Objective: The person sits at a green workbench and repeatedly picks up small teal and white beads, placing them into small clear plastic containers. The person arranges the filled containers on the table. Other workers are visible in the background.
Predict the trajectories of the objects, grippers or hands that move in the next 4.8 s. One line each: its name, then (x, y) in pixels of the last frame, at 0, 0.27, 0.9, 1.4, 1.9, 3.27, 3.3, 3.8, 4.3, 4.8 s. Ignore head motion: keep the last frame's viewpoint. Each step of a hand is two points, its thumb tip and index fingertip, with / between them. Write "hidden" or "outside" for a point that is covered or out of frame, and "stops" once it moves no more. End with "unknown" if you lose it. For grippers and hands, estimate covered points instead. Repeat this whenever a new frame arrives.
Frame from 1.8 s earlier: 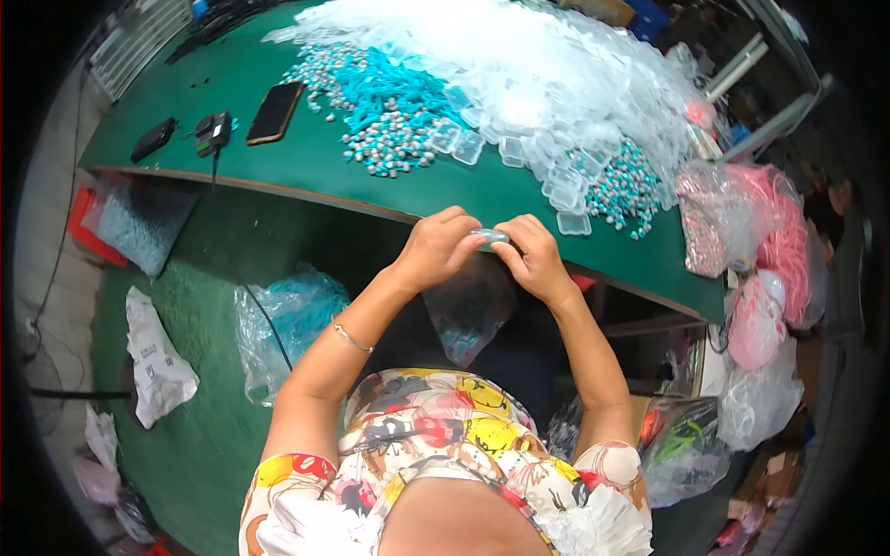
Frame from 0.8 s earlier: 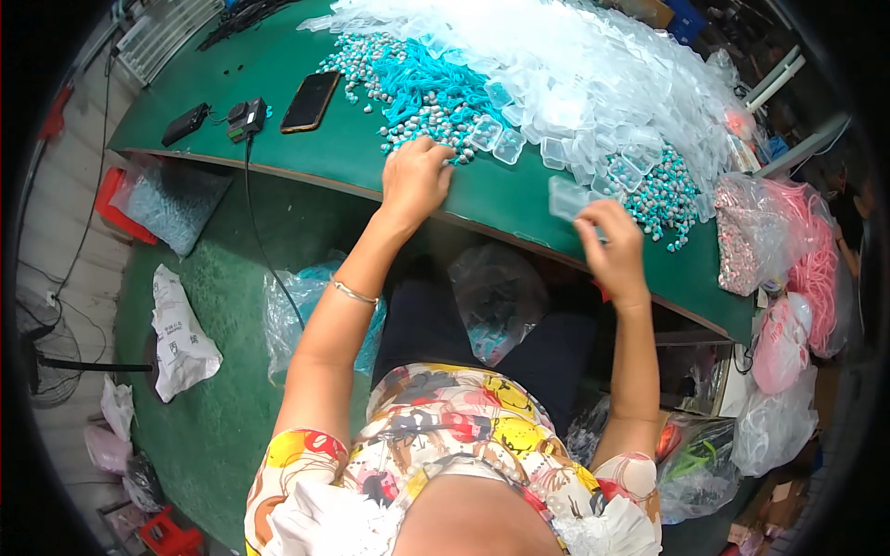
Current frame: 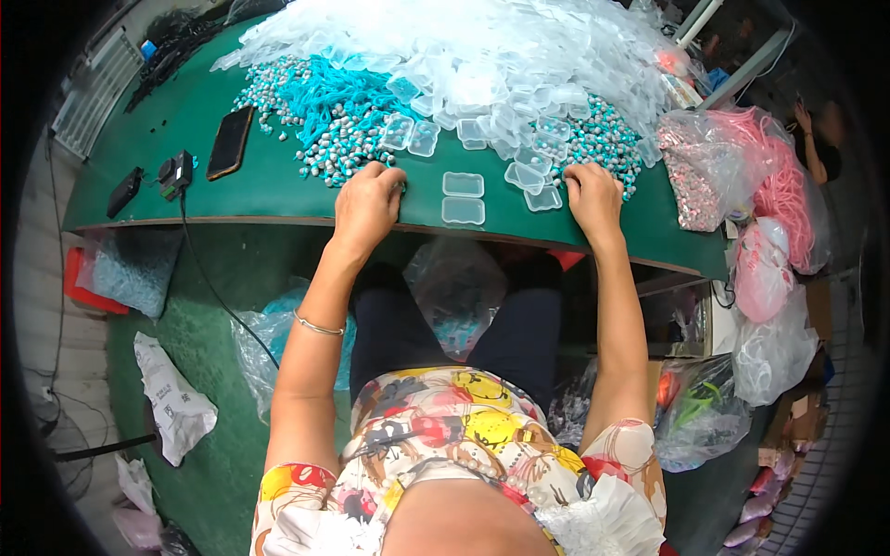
small clear plastic container: (463, 197) (463, 197) (463, 197) (466, 201) (454, 197) (457, 196) (457, 196) (458, 217) (481, 282) hidden
small clear plastic container: (410, 135) (410, 135) (410, 135) (410, 135) (410, 135) (410, 135) (410, 135) (410, 135) (417, 139) (433, 189)
left hand: (398, 189)/(399, 179) (398, 188)/(399, 177) (453, 209)/(448, 203) (461, 225)/(456, 194) (452, 225)/(446, 191) (455, 223)/(442, 183) (455, 223)/(442, 181) (449, 220)/(443, 209) (480, 277)/(470, 270) (390, 158)/(392, 156)
right hand: (567, 180)/(568, 170) (560, 186)/(562, 178) (470, 212)/(478, 207) (441, 145)/(439, 141) (390, 114)/(382, 100) (472, 179)/(467, 165) (472, 180)/(468, 165) (463, 226)/(460, 209) (440, 157)/(436, 150) (455, 211)/(454, 203)

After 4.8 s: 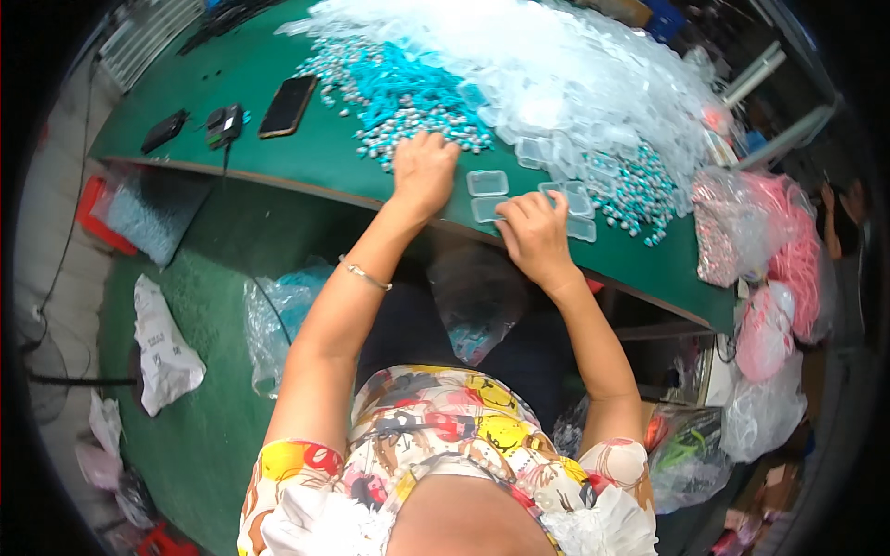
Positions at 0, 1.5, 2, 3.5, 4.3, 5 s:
small clear plastic container: (488, 196) (493, 198) (492, 196) (499, 201) (495, 203) (494, 231)
bundled teal cord: hidden hidden hidden (502, 146) (495, 209) hidden
left hand: (449, 158)/(451, 156) (483, 210)/(476, 201) (491, 227)/(480, 209) (495, 230)/(487, 197) (490, 231)/(483, 198) (488, 235)/(482, 224)
right hand: (501, 221)/(502, 214) (599, 205)/(598, 200) (502, 218)/(505, 209) (520, 158)/(518, 156) (510, 188)/(507, 173) (498, 244)/(499, 227)

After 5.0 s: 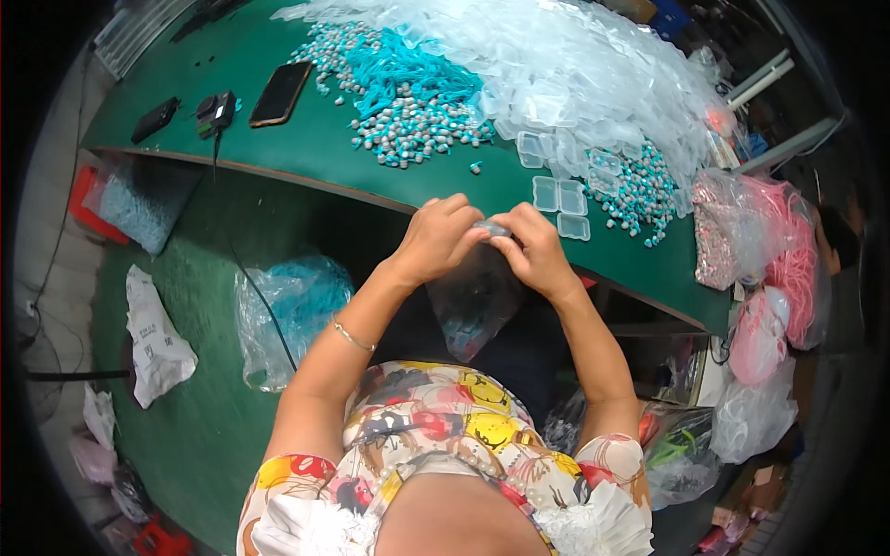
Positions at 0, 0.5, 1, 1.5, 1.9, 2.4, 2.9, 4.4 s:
small clear plastic container: (558, 195) (548, 189) (500, 183) (502, 195) (502, 195) (503, 192) (502, 196) (491, 194)
left hand: (483, 232)/(477, 220) (503, 299)/(503, 284) (473, 171)/(471, 160) (452, 172)/(453, 164) (486, 196)/(486, 186) (501, 209)/(500, 203) (499, 227)/(495, 191) (487, 224)/(483, 188)
right hand: (493, 241)/(494, 224) (561, 200)/(554, 191) (499, 197)/(500, 189) (613, 224)/(617, 218) (605, 223)/(610, 220) (514, 209)/(518, 204) (511, 158)/(505, 154) (468, 103)/(462, 100)

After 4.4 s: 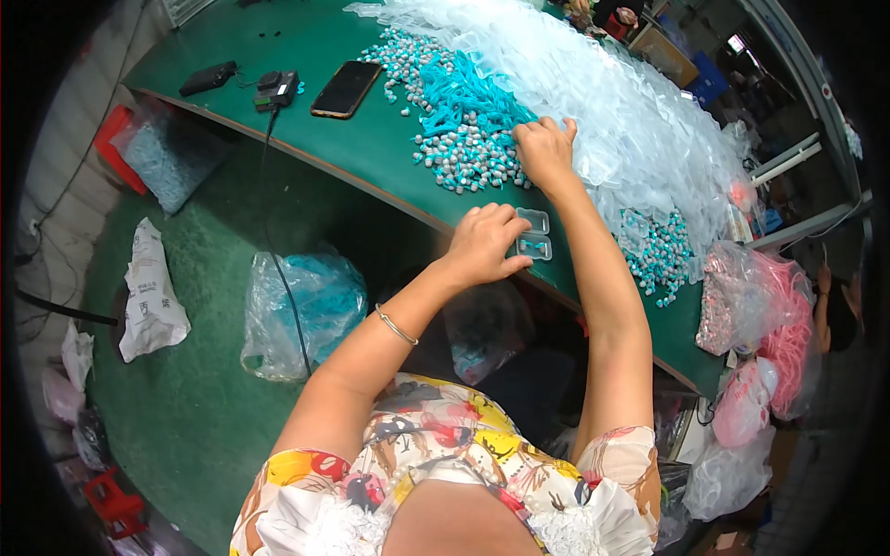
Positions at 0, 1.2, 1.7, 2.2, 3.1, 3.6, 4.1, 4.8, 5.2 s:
small clear plastic container: (533, 235) (530, 237) (531, 237) (531, 238) (534, 241) (533, 255) (536, 330) hidden hidden
small clear plastic container: (605, 263) (605, 263) (605, 263) (605, 263) (605, 263) (605, 263) (594, 266) (557, 259) (557, 259)
left hand: (523, 261)/(526, 228) (521, 266)/(524, 231) (520, 267)/(524, 232) (520, 268)/(525, 232) (523, 268)/(529, 222) (524, 257)/(523, 244) (528, 332)/(524, 321) (508, 188)/(515, 185) (539, 241)/(542, 231)
right hand: (524, 144)/(519, 139) (552, 246)/(548, 230) (549, 251)/(547, 240) (550, 241)/(548, 227) (548, 234)/(552, 218) (533, 265)/(537, 250) (595, 273)/(597, 262) (610, 251)/(614, 243) (600, 260)/(604, 255)

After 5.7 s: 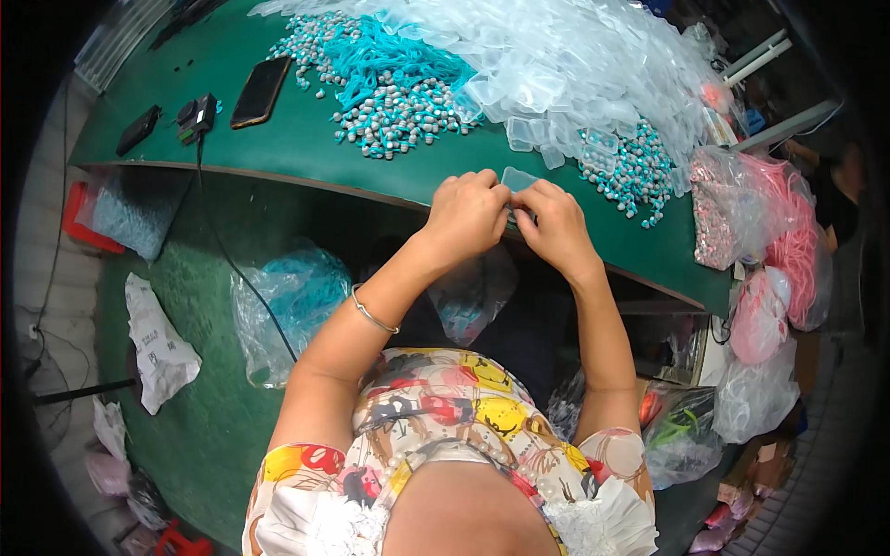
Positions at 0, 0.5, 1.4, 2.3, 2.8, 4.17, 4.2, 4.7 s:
small clear plastic container: (516, 189) (476, 184) (481, 181) (475, 178) (483, 181) hidden hidden hidden
small clear plastic container: (598, 150) (598, 150) (598, 150) (598, 150) (598, 150) (559, 164) (554, 170) (510, 191)
bundled teal cord: hidden hidden (421, 73) (468, 187) (478, 191) hidden hidden hidden
left hand: (501, 211)/(498, 203) (468, 211)/(458, 195) (469, 210)/(468, 171) (465, 209)/(463, 173) (465, 210)/(464, 171) (433, 145)/(433, 136) (431, 141)/(431, 133) (453, 157)/(455, 150)
right hand: (521, 210)/(516, 202) (497, 171)/(480, 157) (433, 82)/(423, 78) (482, 195)/(483, 184) (493, 173)/(495, 156) (581, 170)/(581, 153) (579, 176)/(578, 158) (580, 176)/(586, 169)

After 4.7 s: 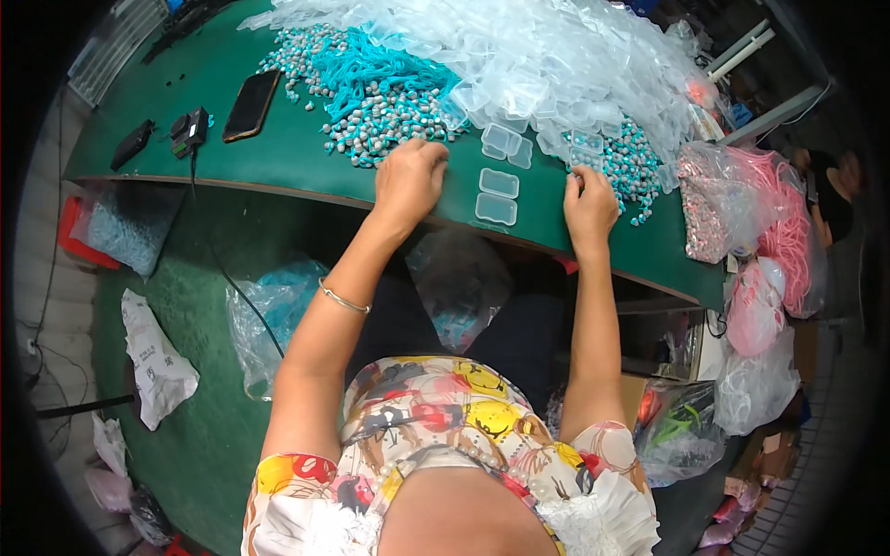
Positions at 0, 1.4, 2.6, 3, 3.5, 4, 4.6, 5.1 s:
small clear plastic container: (498, 196) (488, 198) (479, 191) (483, 188) (478, 190) (470, 192) (474, 193) (482, 199)
bundled teal cord: hidden hidden hidden (430, 82) (469, 126) (468, 195) (473, 201) hidden
left hand: (441, 164)/(442, 157) (479, 224)/(480, 191) (474, 221)/(468, 187) (480, 218)/(472, 186) (471, 222)/(464, 188) (466, 224)/(460, 187) (467, 223)/(461, 185) (471, 211)/(472, 183)
right hand: (567, 178)/(573, 171) (500, 186)/(508, 187) (436, 93)/(433, 86) (438, 87)/(435, 81) (483, 131)/(483, 124) (485, 199)/(485, 187) (489, 177)/(485, 164) (489, 214)/(489, 189)

